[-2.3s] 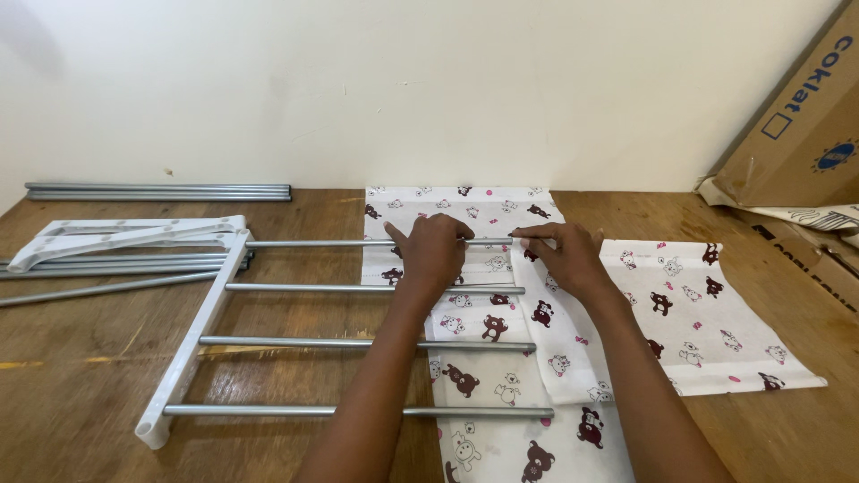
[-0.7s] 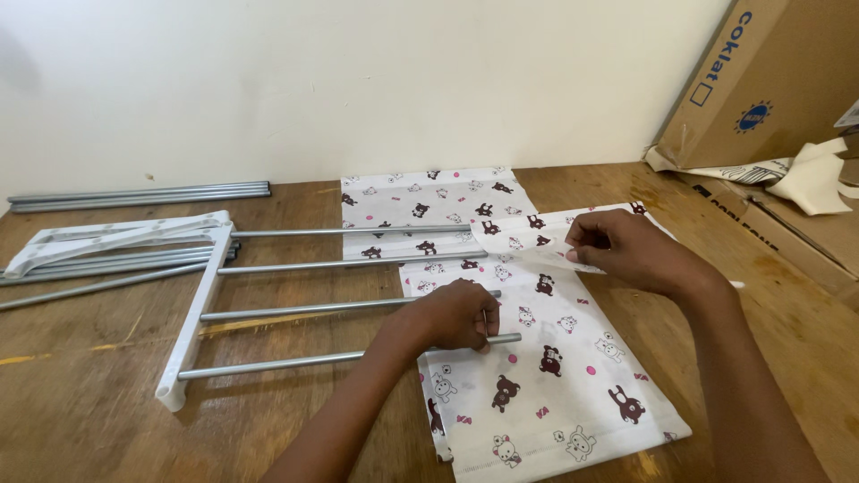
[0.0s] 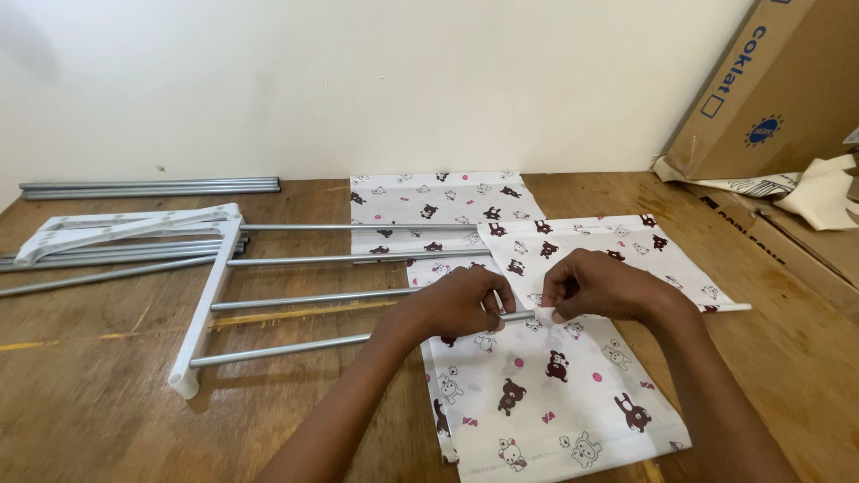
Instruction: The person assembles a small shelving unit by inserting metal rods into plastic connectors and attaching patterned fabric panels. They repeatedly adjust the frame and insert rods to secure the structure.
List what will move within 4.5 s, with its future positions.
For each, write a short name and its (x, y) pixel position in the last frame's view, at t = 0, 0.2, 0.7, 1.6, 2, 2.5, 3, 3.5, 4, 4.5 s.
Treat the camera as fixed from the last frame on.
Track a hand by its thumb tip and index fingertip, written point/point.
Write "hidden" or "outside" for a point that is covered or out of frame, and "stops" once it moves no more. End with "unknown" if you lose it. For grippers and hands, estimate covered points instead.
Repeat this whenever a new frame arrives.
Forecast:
white plastic bracket with four metal rods: (322, 293) (309, 296) (324, 278) (366, 263) (360, 245) (361, 249) (373, 243) (364, 233) (363, 242) (337, 250)
bear-patterned fabric panel: (607, 262) (596, 261) (614, 276) (638, 259) (628, 247) (619, 253) (604, 257) (574, 245) (551, 245) (517, 245)
left hand: (499, 326)/(505, 314) (489, 326)/(496, 315) (438, 283)/(439, 279) (270, 256)/(271, 262) (267, 230)/(267, 234) (275, 236)/(278, 236) (306, 227)/(309, 226) (332, 215)/(334, 220) (354, 222)/(356, 225) (358, 229)/(360, 234)
right hand: (558, 324)/(552, 314) (539, 328)/(536, 315) (517, 291)/(526, 291) (517, 246)/(527, 229) (513, 228)/(528, 219) (504, 230)/(527, 239) (498, 232)/(514, 233) (473, 226)/(491, 225) (445, 234)/(478, 237) (409, 235)/(437, 240)

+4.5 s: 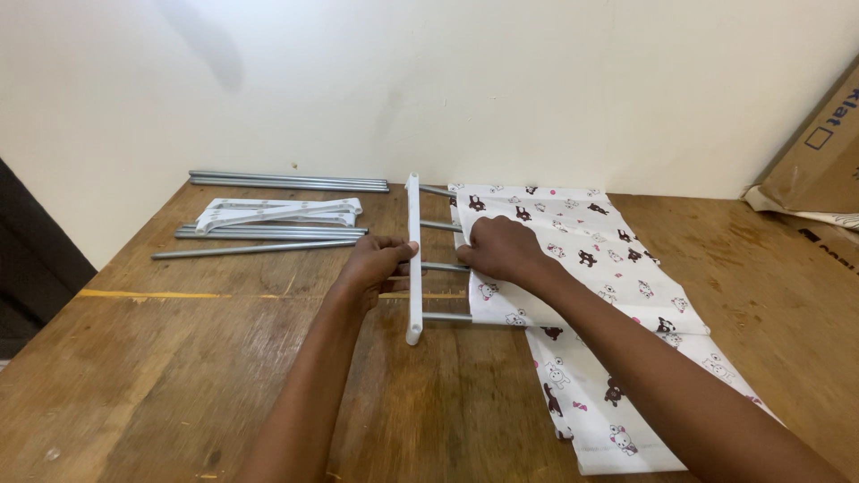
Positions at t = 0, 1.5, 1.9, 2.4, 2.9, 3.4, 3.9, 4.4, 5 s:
white plastic bracket with four metal rods: (423, 262) (343, 295) (343, 295) (343, 295) (349, 299) (356, 287) (351, 275) (271, 264) (283, 322)
bear-patterned fabric panel: (570, 266) (497, 277) (509, 276) (509, 276) (471, 277) (461, 279) (452, 271) (404, 263) (407, 318)
white plastic connector bracket: (279, 212) (279, 212) (235, 208) (225, 187) (434, 184) (557, 167) (608, 173) (603, 237) (615, 255)
left hand: (414, 246)/(414, 251) (343, 259)/(344, 263) (309, 230)/(311, 230) (324, 231)/(328, 233) (380, 271)/(352, 251) (339, 272)/(340, 274) (319, 247)/(327, 253) (249, 244)/(259, 253) (261, 283)/(249, 290)
right hand: (460, 254)/(486, 260) (393, 258)/(393, 235) (352, 212)/(349, 197) (354, 203)/(357, 195) (522, 229)/(531, 216) (577, 225)/(578, 229) (583, 219)/(576, 224) (578, 258)/(568, 242) (571, 253)/(566, 237)

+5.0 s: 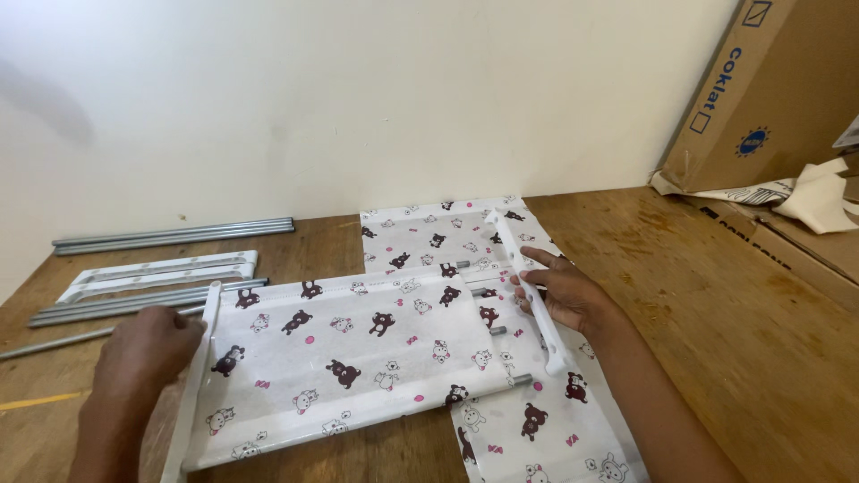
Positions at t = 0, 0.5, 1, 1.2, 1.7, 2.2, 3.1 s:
white plastic bracket with four metal rods: (195, 376) (193, 368) (200, 356) (219, 349) (240, 344) (239, 348) (232, 347)
bear-patterned fabric panel: (346, 356) (332, 363) (328, 363) (333, 355) (350, 353) stops
white plastic connector bracket: (528, 291) (528, 308) (535, 321) (536, 313) (530, 308) (537, 312) (542, 314)
left hand: (203, 323)/(193, 329) (455, 264)/(448, 262) (450, 260)/(459, 256) (457, 240)/(469, 234) (473, 232)/(482, 231) (478, 238)/(481, 243) (473, 245)/(478, 248)
right hand: (527, 272)/(523, 255) (521, 268)/(515, 250) (525, 261)/(517, 252) (526, 258)/(521, 240) (520, 257)/(512, 240) (516, 259)/(508, 242) (512, 262)/(505, 248)

